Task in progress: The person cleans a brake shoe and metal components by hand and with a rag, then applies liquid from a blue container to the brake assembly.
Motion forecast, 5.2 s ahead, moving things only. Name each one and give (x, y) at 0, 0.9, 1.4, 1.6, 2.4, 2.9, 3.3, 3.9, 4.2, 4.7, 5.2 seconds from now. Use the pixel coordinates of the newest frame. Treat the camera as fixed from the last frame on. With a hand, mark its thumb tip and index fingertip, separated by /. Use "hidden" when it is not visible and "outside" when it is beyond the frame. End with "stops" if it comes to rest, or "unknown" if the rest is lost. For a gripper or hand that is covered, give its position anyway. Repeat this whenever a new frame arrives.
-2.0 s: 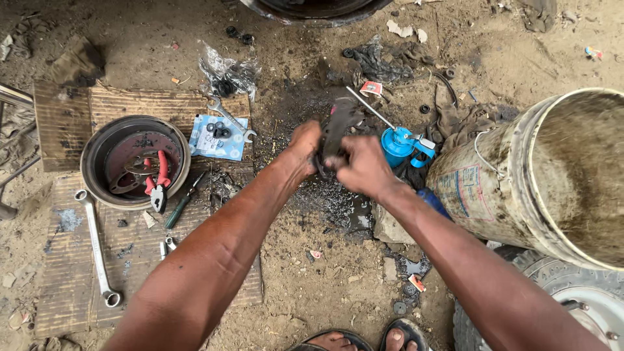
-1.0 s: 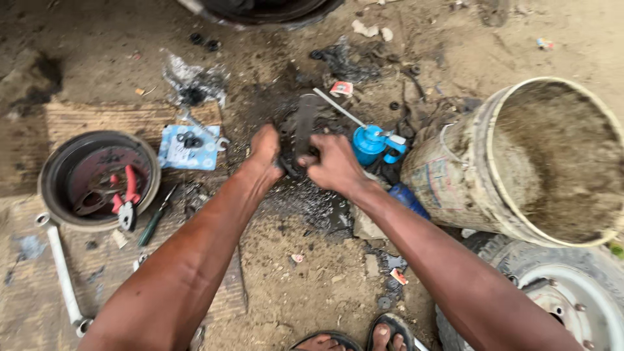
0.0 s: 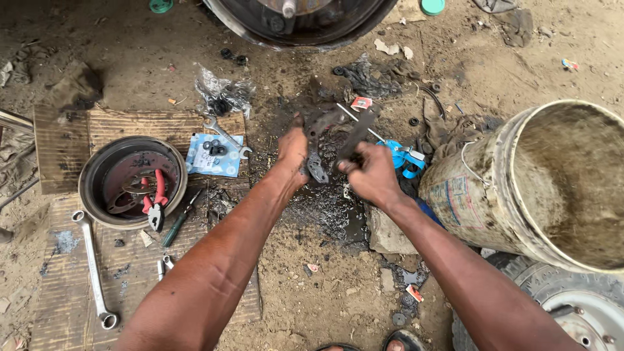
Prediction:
dark curved brake shoe: (314, 141) (325, 171) (322, 180) (327, 180) (322, 175) (328, 186) (335, 178) (324, 173) (315, 162) (320, 158) (320, 161)
flat metal scraper blade: (358, 135) (341, 131) (339, 140) (359, 130) (385, 123) (363, 132) (380, 134) (373, 139) (350, 169) (342, 170) (343, 162)
left hand: (294, 118)/(315, 125) (306, 136)/(328, 147) (312, 154)/(328, 156) (314, 161)/(323, 167) (312, 147)/(328, 165) (322, 151)/(321, 173) (327, 155)/(335, 173) (315, 155)/(334, 169) (316, 161)/(324, 161) (314, 160)/(319, 161) (312, 159)/(311, 162)
right hand: (349, 166)/(342, 161) (341, 159)/(342, 162) (332, 171)/(327, 164) (338, 158)/(338, 154) (364, 145)/(366, 141) (337, 155)/(345, 154) (353, 150)/(355, 154) (342, 158)/(341, 157) (323, 186)/(320, 184) (314, 198)/(313, 195) (330, 188)/(331, 186)

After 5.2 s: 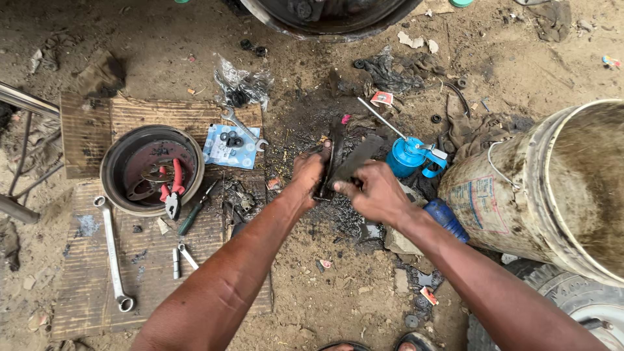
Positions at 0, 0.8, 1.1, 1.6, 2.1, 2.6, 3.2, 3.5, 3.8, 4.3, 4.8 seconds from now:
dark curved brake shoe: (331, 159) (333, 166) (328, 163) (338, 187) (340, 186) (339, 180) (342, 183) (348, 185) (347, 179) (352, 170) (351, 168)
flat metal scraper blade: (355, 161) (359, 164) (364, 163) (390, 151) (385, 172) (369, 178) (377, 177) (382, 181) (400, 170) (375, 173) (393, 145)
left hand: (324, 157)/(322, 160) (322, 156)/(329, 161) (321, 157)/(313, 158) (338, 180)/(348, 184) (337, 182)/(348, 185) (335, 172)/(346, 175) (346, 170)/(350, 177) (347, 179)/(353, 183) (344, 185)/(347, 181) (342, 186)/(345, 175) (343, 188)/(340, 167)
right hand: (341, 187)/(342, 185) (339, 189)/(334, 185) (338, 193)/(333, 188) (360, 161)/(371, 152) (362, 184)/(362, 176) (355, 177)/(354, 174) (364, 174)/(360, 174) (368, 172)/(364, 173) (376, 172)/(377, 167) (368, 188)/(358, 181) (376, 165)/(372, 161)

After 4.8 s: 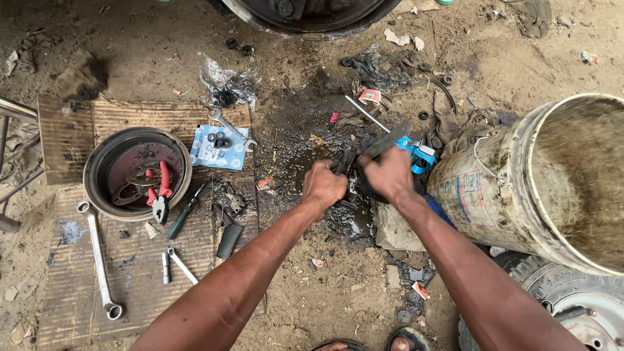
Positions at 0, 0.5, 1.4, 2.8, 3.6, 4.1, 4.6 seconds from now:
dark curved brake shoe: (343, 166) (345, 164) (314, 163) (377, 139) (424, 135) (423, 145) (399, 153)
flat metal scraper blade: (385, 142) (368, 158) (388, 173) (370, 215) stops
dark blue plastic container: (438, 211) (438, 211) (438, 211) (583, 185) (548, 222) (541, 230) outside
left hand: (336, 186)/(333, 164) (336, 185)/(331, 166) (312, 165)/(320, 163) (382, 131)/(383, 139) (429, 141)/(417, 143) (431, 133)/(433, 142) (416, 149)/(409, 144)
right hand: (369, 162)/(365, 159) (362, 177)/(353, 167) (385, 205)/(396, 198) (545, 153)/(536, 128) (502, 206)/(499, 209) (492, 193)/(494, 192) (603, 145)/(594, 130)

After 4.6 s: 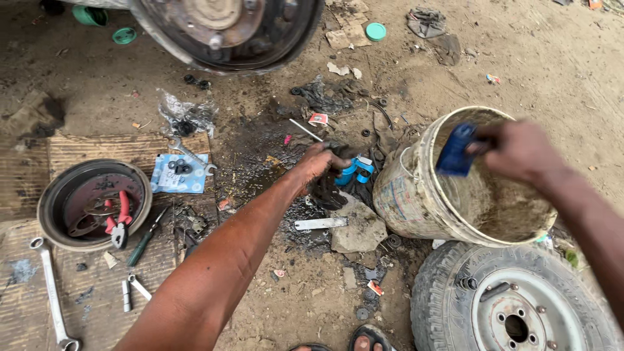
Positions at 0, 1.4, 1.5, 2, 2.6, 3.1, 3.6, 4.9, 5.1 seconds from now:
dark curved brake shoe: (333, 168) (297, 172) (293, 169) (291, 185) (285, 176) (278, 169) (299, 164) (299, 161) (310, 162)
dark blue plastic container: (456, 150) (338, 181) (336, 180) (339, 181) (327, 173) (462, 136) hidden (463, 146) (418, 142)
left hand: (345, 163)/(343, 159) (304, 159)/(305, 160) (299, 156)/(304, 158) (273, 167)/(283, 163) (294, 155)/(302, 158) (283, 148)/(287, 160) (296, 149)/(303, 160) (298, 145)/(309, 150) (303, 136)/(323, 155)
right hand: (475, 148)/(470, 137) (318, 167)/(324, 158) (320, 166)/(322, 158) (322, 175)/(326, 170) (321, 164)/(326, 158) (462, 104)/(464, 113) (421, 212)/(429, 218) (452, 140)/(462, 126) (395, 139)/(407, 115)

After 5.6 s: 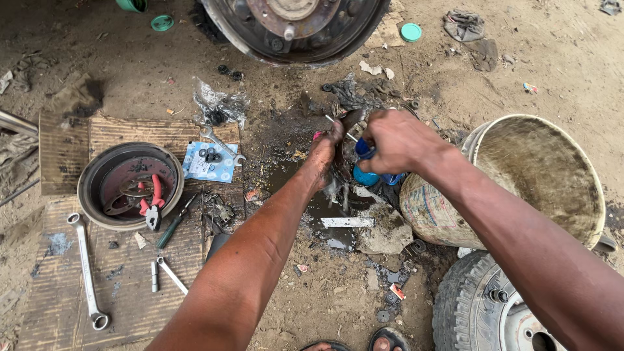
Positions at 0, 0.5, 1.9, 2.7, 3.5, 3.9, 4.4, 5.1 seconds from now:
dark curved brake shoe: (343, 141) (281, 156) (197, 209) stops
dark curved brake shoe: (356, 201) (356, 201) (330, 176) (333, 160) (335, 160) (314, 159) (220, 181) (200, 195)
dark blue plastic container: (380, 164) (372, 180) (404, 183) (395, 166) (415, 151) (508, 181) hidden hidden
left hand: (332, 121)/(346, 143) (269, 162)/(268, 163) (322, 176)/(318, 166) (335, 143)/(340, 143) (332, 148)/(337, 140) (305, 163)/(306, 146) (227, 183)/(219, 170) (213, 192)/(206, 178)
right hand: (368, 164)/(390, 157) (359, 179)/(374, 168) (371, 170)/(390, 169) (367, 167)/(390, 159) (381, 153)/(393, 135) (495, 153)/(508, 156) (414, 192)/(403, 190) (353, 306)/(347, 306)

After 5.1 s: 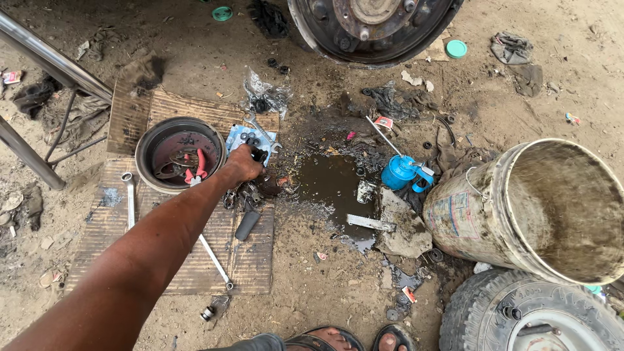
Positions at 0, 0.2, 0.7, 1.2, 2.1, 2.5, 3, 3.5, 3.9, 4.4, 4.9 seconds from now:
dark curved brake shoe: (257, 166) (256, 166) (248, 174) (246, 174) (241, 173) (241, 173) hidden hidden hidden hidden hidden
small whitish rag: hidden hidden (336, 176) (257, 183) (231, 190) (230, 175) (226, 179) (253, 169) (281, 183) (280, 167) (289, 167)
left hand: (261, 170)/(255, 157) (259, 170)/(256, 159) (254, 168)/(243, 164) (238, 153)/(258, 164) (189, 154)/(223, 149) (185, 145)/(213, 135) (183, 136)/(202, 137) (193, 135)/(222, 136) (223, 144)/(263, 152) (222, 137)/(274, 152) (237, 146)/(289, 163)
right hand: (381, 279)/(374, 279) (382, 270)/(374, 271) (338, 160)/(337, 152) (268, 167)/(258, 178) (238, 196)/(235, 185) (222, 173)/(229, 167) (223, 180)/(215, 172) (251, 173)/(258, 164) (287, 164)/(282, 161) (288, 151)/(290, 136) (292, 145)/(285, 136)

